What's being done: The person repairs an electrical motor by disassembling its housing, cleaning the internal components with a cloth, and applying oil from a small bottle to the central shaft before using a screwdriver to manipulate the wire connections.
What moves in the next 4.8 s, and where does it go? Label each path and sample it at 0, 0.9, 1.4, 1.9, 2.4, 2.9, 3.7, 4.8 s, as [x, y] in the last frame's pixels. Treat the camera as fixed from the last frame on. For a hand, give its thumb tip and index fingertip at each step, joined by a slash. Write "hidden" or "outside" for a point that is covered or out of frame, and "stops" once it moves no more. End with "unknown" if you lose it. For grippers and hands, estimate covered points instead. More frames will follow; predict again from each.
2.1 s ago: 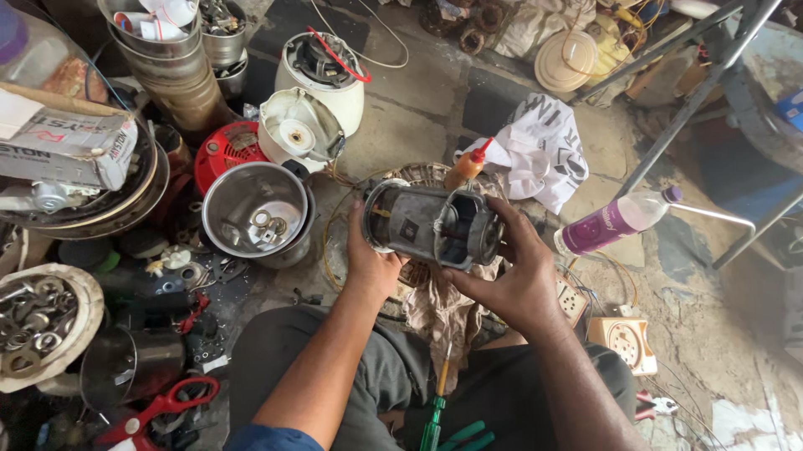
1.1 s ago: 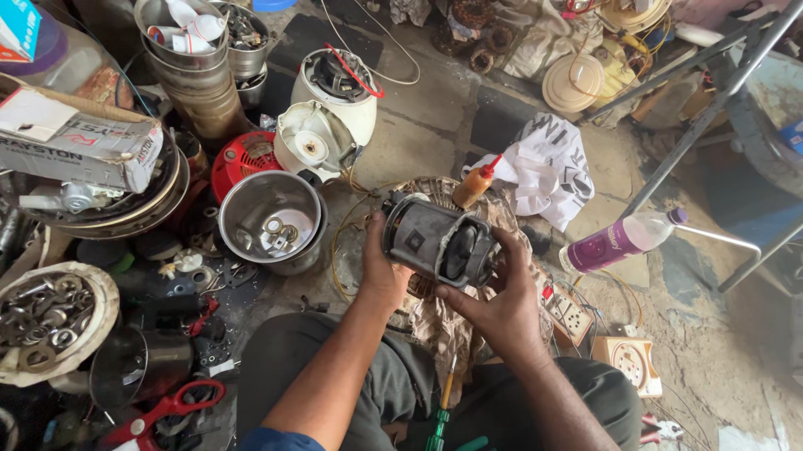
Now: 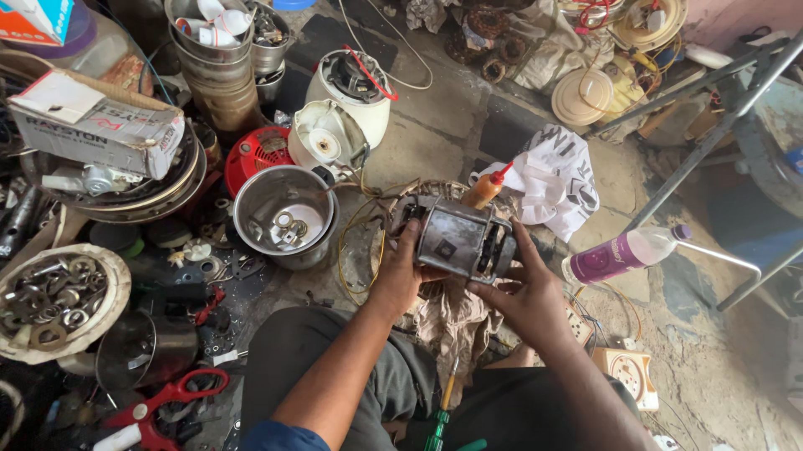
grey electric motor with wires: [454, 241] [424, 224] [457, 228] [471, 233] [475, 233] [468, 243] [468, 243] [470, 227]
dirty beige cloth: [452, 319] [495, 293] [536, 308] stops
left hand: [412, 224]/[428, 221] [390, 216]/[402, 208] [455, 214]/[427, 194] [507, 234]/[490, 188] [503, 242]/[487, 195] [465, 235]/[446, 168] [393, 176]/[384, 154] [473, 240]/[441, 170]
right hand: [472, 290]/[519, 218] [475, 312]/[484, 284] [547, 330]/[559, 301] [490, 285]/[505, 249] [478, 269]/[501, 246] [457, 318]/[464, 308] [357, 306]/[358, 295] [394, 337]/[394, 328]

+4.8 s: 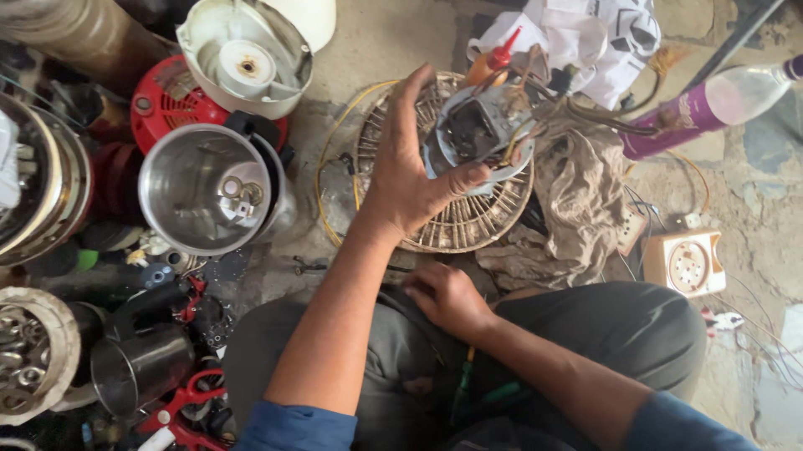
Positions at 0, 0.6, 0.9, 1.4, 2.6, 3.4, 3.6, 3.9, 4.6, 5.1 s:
grey electric motor with wires: [481, 135] [465, 143] [453, 142] [450, 143] [453, 146] [474, 145] [472, 145] [470, 138] [471, 137] [488, 131]
left hand: [487, 181]/[420, 74] [492, 193]/[447, 91] [495, 182]/[440, 84] [496, 177]/[440, 82] [491, 180]/[446, 84] [351, 157]/[348, 144] [356, 215]/[355, 208] [356, 211]/[355, 213] [356, 177]/[355, 178] [441, 116]/[437, 106]
right hand: [410, 291]/[408, 280] [555, 180]/[555, 171] [540, 145]/[533, 138] [531, 151]/[524, 144] [524, 151]/[526, 140] [540, 152]/[549, 147] [539, 151]/[551, 149] [546, 149]/[552, 148] [543, 143]/[548, 143] [550, 140]/[556, 138]

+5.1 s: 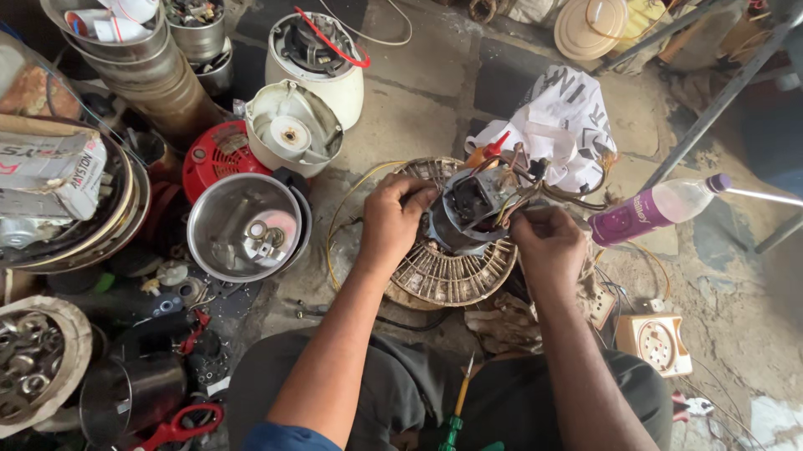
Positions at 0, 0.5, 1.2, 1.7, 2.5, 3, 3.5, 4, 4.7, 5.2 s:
grey electric motor with wires: [472, 208] [470, 209] [463, 211] [457, 204] stops
green-handled screwdriver: [457, 415] [457, 415] [448, 409] [549, 202] [494, 128] [495, 133] [485, 132] [487, 135] [477, 135] [476, 134]
left hand: [430, 191]/[428, 183] [438, 189]/[440, 178] [432, 191]/[437, 179] [432, 181]/[437, 169] [433, 192]/[441, 183] [434, 194]/[442, 184] [432, 196]/[441, 185] [432, 195]/[441, 183] [427, 189]/[434, 178] [425, 191]/[426, 180]
right hand: [518, 218]/[523, 217] [514, 220]/[520, 220] outside [540, 214]/[606, 165] [484, 115]/[523, 47] [484, 121]/[523, 60] [485, 113]/[505, 56] [489, 115]/[509, 51] [486, 112]/[497, 59] [492, 117]/[500, 83]

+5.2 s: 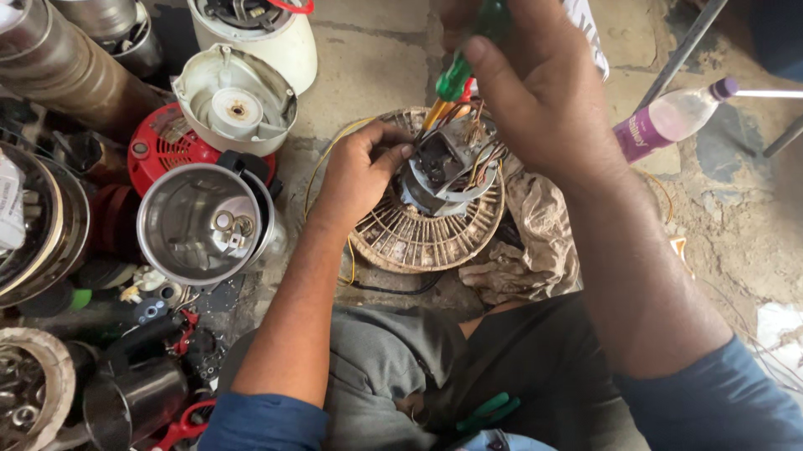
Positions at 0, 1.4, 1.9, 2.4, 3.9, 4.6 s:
green-handled screwdriver: [455, 75] [449, 89] [451, 82] [451, 87] [447, 86] [762, 82]
left hand: [408, 152]/[408, 139] [399, 156]/[412, 139] [399, 159]/[413, 140] [402, 163]/[412, 144] [394, 165]/[413, 144] [453, 219]/[427, 124]
right hand: [470, 49]/[474, 1] [452, 53]/outside [456, 56]/outside [450, 70]/outside [450, 71]/outside [778, 63]/outside

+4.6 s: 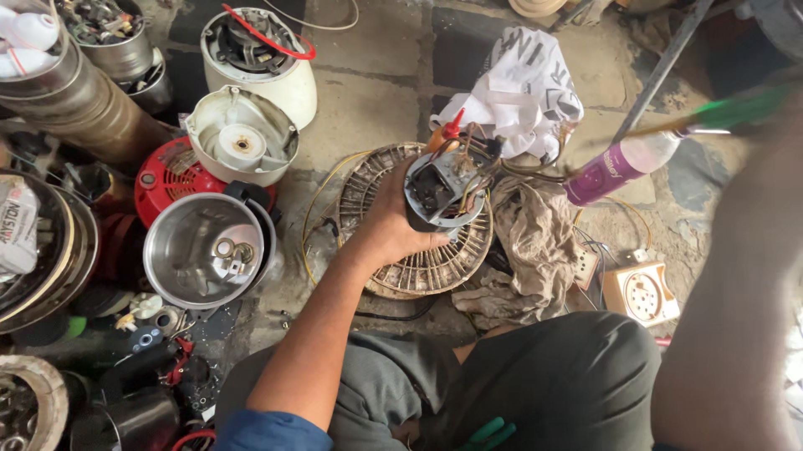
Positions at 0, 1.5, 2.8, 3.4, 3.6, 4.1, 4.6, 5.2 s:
green-handled screwdriver: [709, 118] [542, 152] [532, 147] [536, 144] [542, 146] [537, 151] [532, 149] [529, 149]
left hand: [445, 242]/[419, 154] [442, 238]/[399, 177] stops
right hand: [720, 102]/[752, 68] [543, 124]/[586, 88] [531, 132]/[549, 69] [538, 133]/[562, 63] [541, 129]/[562, 59] [535, 132]/[555, 63] [538, 136]/[552, 71] [529, 137]/[547, 65]

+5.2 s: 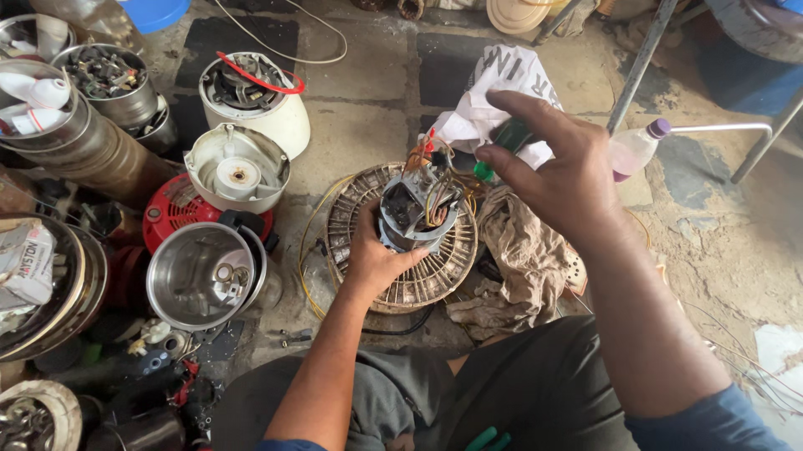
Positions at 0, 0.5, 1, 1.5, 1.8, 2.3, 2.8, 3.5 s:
right hand: [487, 153]/[497, 87] [488, 161]/[495, 97] [495, 148]/[508, 84] [503, 148]/[509, 89] [505, 150]/[512, 88] [492, 149]/[509, 93] [495, 147]/[512, 96] [497, 150]/[519, 100]

